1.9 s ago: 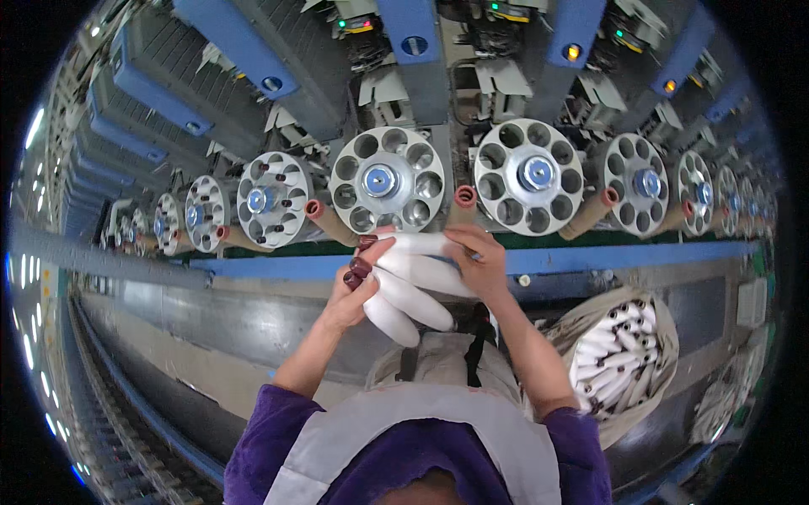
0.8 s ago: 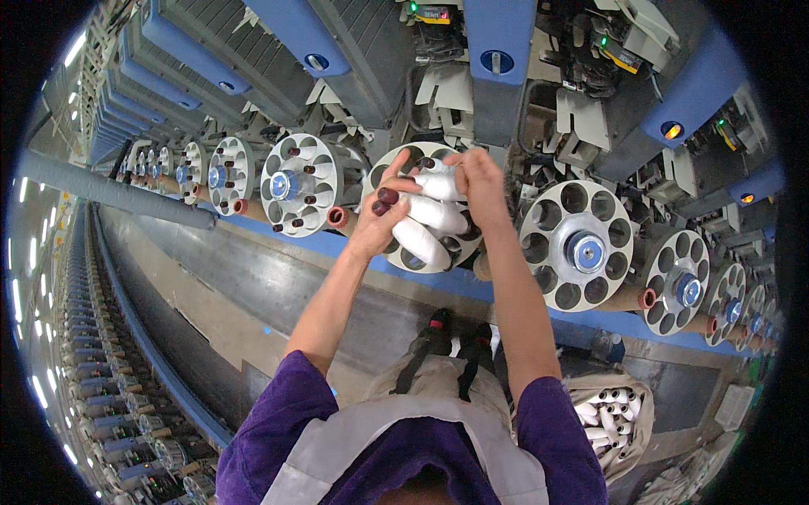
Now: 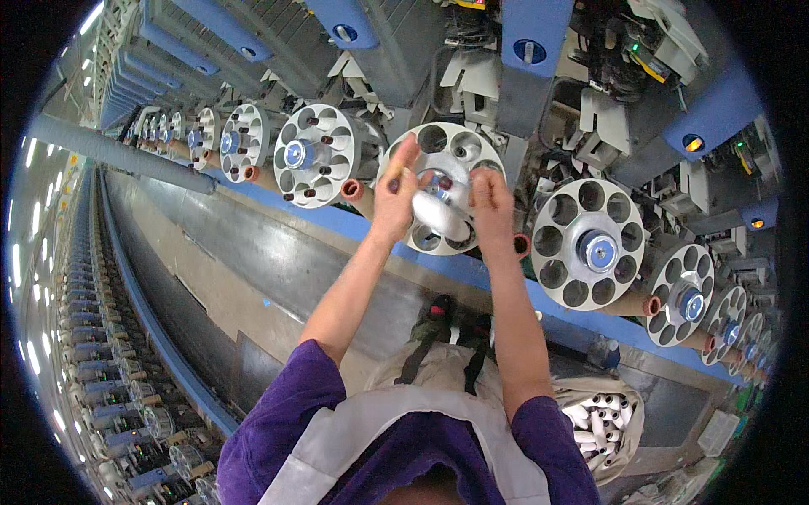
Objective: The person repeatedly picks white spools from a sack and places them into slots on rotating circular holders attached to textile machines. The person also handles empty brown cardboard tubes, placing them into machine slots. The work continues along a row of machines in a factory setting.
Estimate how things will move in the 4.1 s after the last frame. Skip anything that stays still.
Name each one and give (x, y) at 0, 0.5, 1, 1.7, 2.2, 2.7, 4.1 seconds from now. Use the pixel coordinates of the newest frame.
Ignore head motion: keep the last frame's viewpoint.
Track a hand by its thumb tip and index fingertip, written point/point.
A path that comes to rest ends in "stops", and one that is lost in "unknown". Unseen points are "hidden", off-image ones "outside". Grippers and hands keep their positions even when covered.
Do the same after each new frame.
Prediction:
bunch of white yarn spools: (439, 212) (409, 209) (461, 195) stops
bunch of white yarn spools: hidden hidden hidden hidden hidden (574, 442) (565, 364)
left hand: (408, 166)/(410, 141) (367, 183)/(387, 171) (437, 191)/(425, 154) (437, 180)/(454, 158) (576, 413)/(587, 400) (559, 431)/(566, 416) (553, 366)/(581, 323)
right hand: (480, 174)/(475, 181) (414, 207)/(417, 196) (478, 194)/(474, 194) (483, 271)/(499, 259) (610, 434)/(603, 430) (575, 463)/(579, 452) (605, 350)/(617, 310)

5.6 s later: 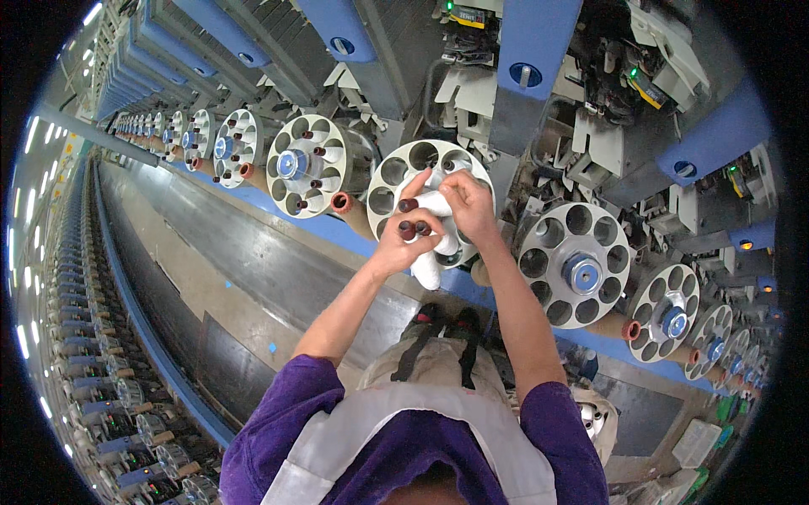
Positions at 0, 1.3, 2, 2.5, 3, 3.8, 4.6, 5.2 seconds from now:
bunch of white yarn spools: (430, 230) (439, 240) (419, 233) (420, 244) (449, 221) stops
beige cloth sack of white spools: (589, 423) (589, 423) (589, 423) (589, 423) (589, 423) (589, 423) (550, 455) (571, 461)
left hand: (436, 238)/(435, 231) (420, 208)/(417, 207) (381, 178)/(394, 184) (387, 219)/(399, 230) (364, 161)/(361, 176) (455, 358)/(464, 350) (545, 402)/(545, 396) (563, 377)/(565, 374)
right hand: (442, 187)/(442, 185) (475, 225)/(474, 222) (461, 231)/(465, 235) (439, 251)/(450, 257) (472, 130)/(460, 126) (500, 173)/(510, 166) (489, 477)/(478, 482) (510, 483)/(510, 484)

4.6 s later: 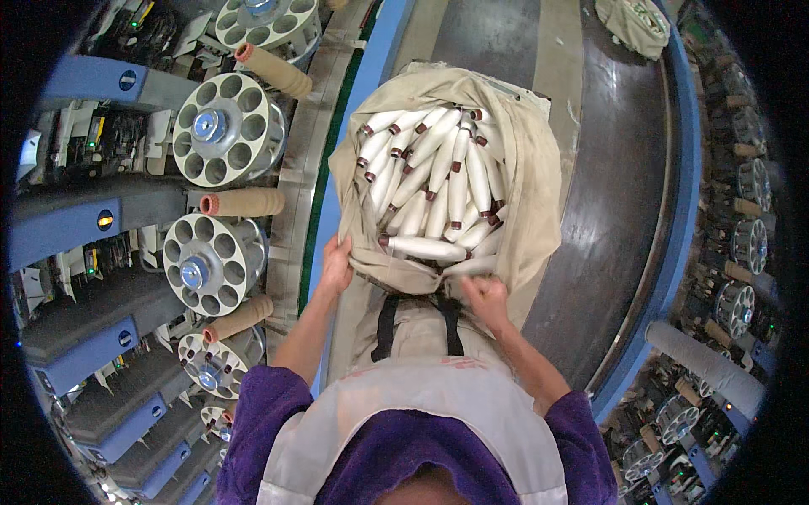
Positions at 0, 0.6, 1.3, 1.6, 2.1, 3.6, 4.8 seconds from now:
bunch of white yarn spools: hidden hidden (483, 130) (464, 110) (483, 98) (201, 292) (223, 286)
beige cloth sack of white spools: (442, 183) (444, 136) (411, 52) stops
left hand: (349, 228)/(353, 221) (331, 203)/(330, 200) (433, 105)/(421, 92) (434, 86)/(429, 84) (391, 86)/(406, 78) (196, 304)/(187, 302) (190, 312)/(193, 303)
right hand: (462, 279)/(472, 291) (479, 243)/(487, 237) (506, 138)/(511, 125) (496, 117)/(494, 103) (560, 72)/(542, 87) (144, 263)/(146, 271) (215, 283)/(199, 272)

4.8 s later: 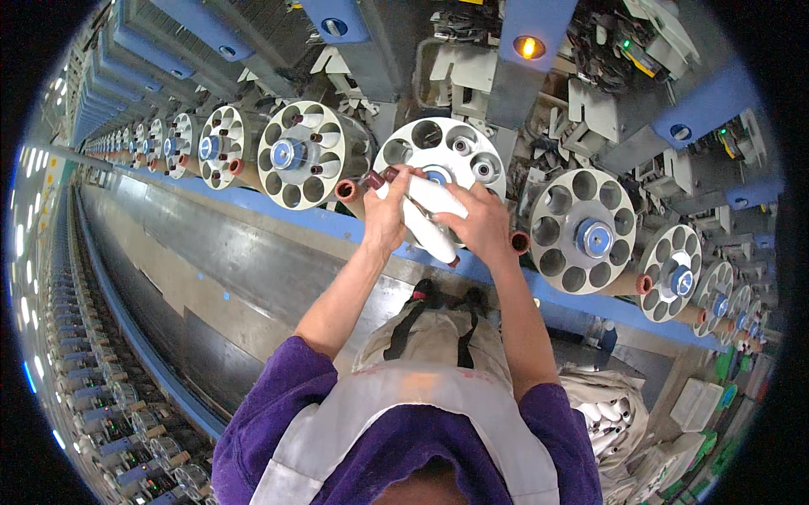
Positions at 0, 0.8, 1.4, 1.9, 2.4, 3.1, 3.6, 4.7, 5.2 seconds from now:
bunch of white yarn spools: (430, 212) (422, 206) (435, 226) (454, 186) stops
bunch of white yarn spools: hidden hidden hidden hidden hidden hidden (564, 419) (577, 445) (610, 430)
left hand: (402, 171)/(412, 171) (418, 155)/(417, 167) (406, 189)/(419, 207) (383, 148)/(386, 157) (436, 234)/(438, 218) (504, 331)/(508, 330) (570, 410)/(584, 406) (562, 429)/(571, 421) (633, 436)/(633, 428)
right hand: (440, 216)/(453, 188) (466, 204)/(471, 199) (448, 217)/(453, 217) (452, 138)/(451, 142) (549, 53)/(545, 51) (509, 372)/(514, 367) (551, 429)/(549, 442) (585, 469)/(589, 457) (611, 451)/(617, 433)

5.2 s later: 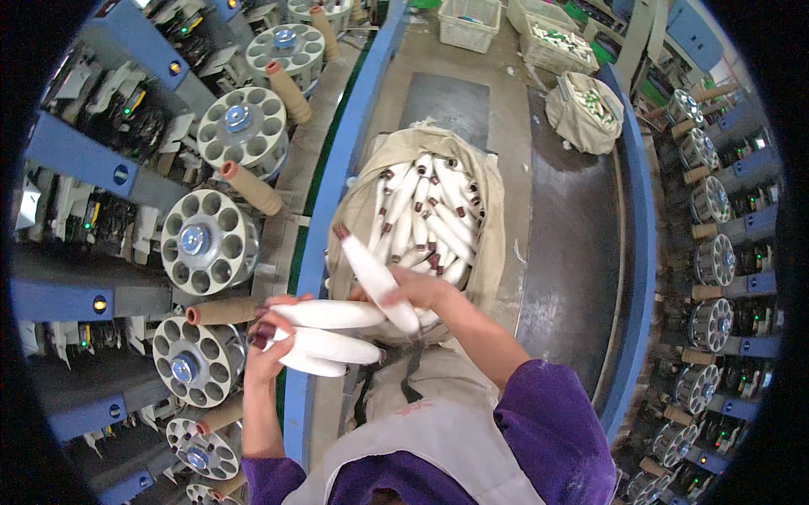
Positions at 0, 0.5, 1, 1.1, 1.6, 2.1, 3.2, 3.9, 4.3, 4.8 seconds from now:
bunch of white yarn spools: (335, 326) (247, 372) (205, 400) (196, 391) (179, 377) (181, 391) (188, 356) stops
left hand: (291, 341)/(290, 335) (215, 392)/(206, 358) (202, 427)/(184, 409) (193, 413)/(175, 404) (178, 386)/(173, 383) (163, 417)/(164, 406) (184, 367)/(172, 363) (197, 397)/(189, 394) (186, 386)/(179, 384) (296, 317)/(292, 309)
right hand: (382, 298)/(365, 285) (254, 341)/(237, 312) (181, 355)/(181, 353) (167, 349)/(170, 346) (173, 365)/(165, 365) (173, 371)/(172, 370) (192, 350)/(194, 352) (137, 321)/(138, 317) (108, 301)/(110, 296) (321, 278)/(319, 270)

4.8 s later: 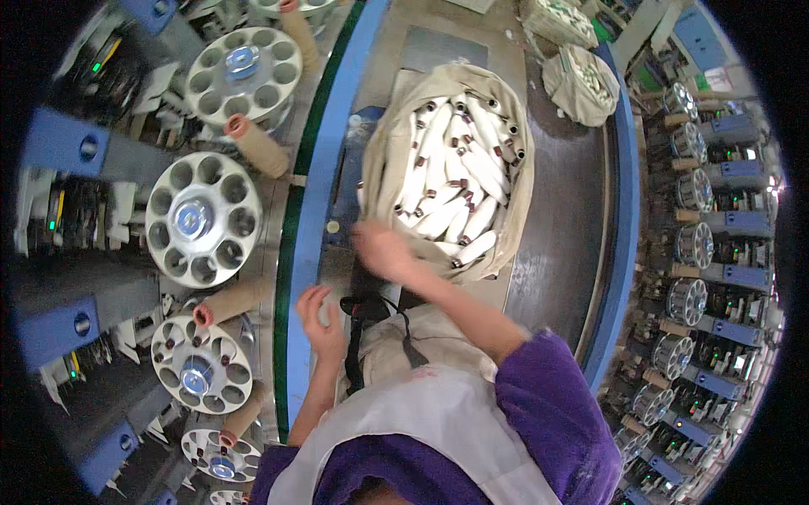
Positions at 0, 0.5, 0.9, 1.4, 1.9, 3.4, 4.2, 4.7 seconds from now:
bunch of white yarn spools: hidden (447, 177) (473, 202) (473, 189) (511, 167) (181, 248) (198, 253) (215, 252)
left hand: (334, 296)/(328, 287) (429, 197)/(430, 164) (429, 209)/(425, 188) (453, 230)/(448, 217) (505, 207)/(512, 196) (187, 267)/(182, 265) (169, 290)/(164, 286) (180, 299)/(185, 282)
right hand: (358, 248)/(354, 239) (461, 166)/(462, 157) (530, 201)/(533, 192) (490, 177)/(491, 173) (546, 178)/(525, 176) (143, 186)/(144, 197) (148, 185)/(156, 189) (215, 219)/(194, 211)

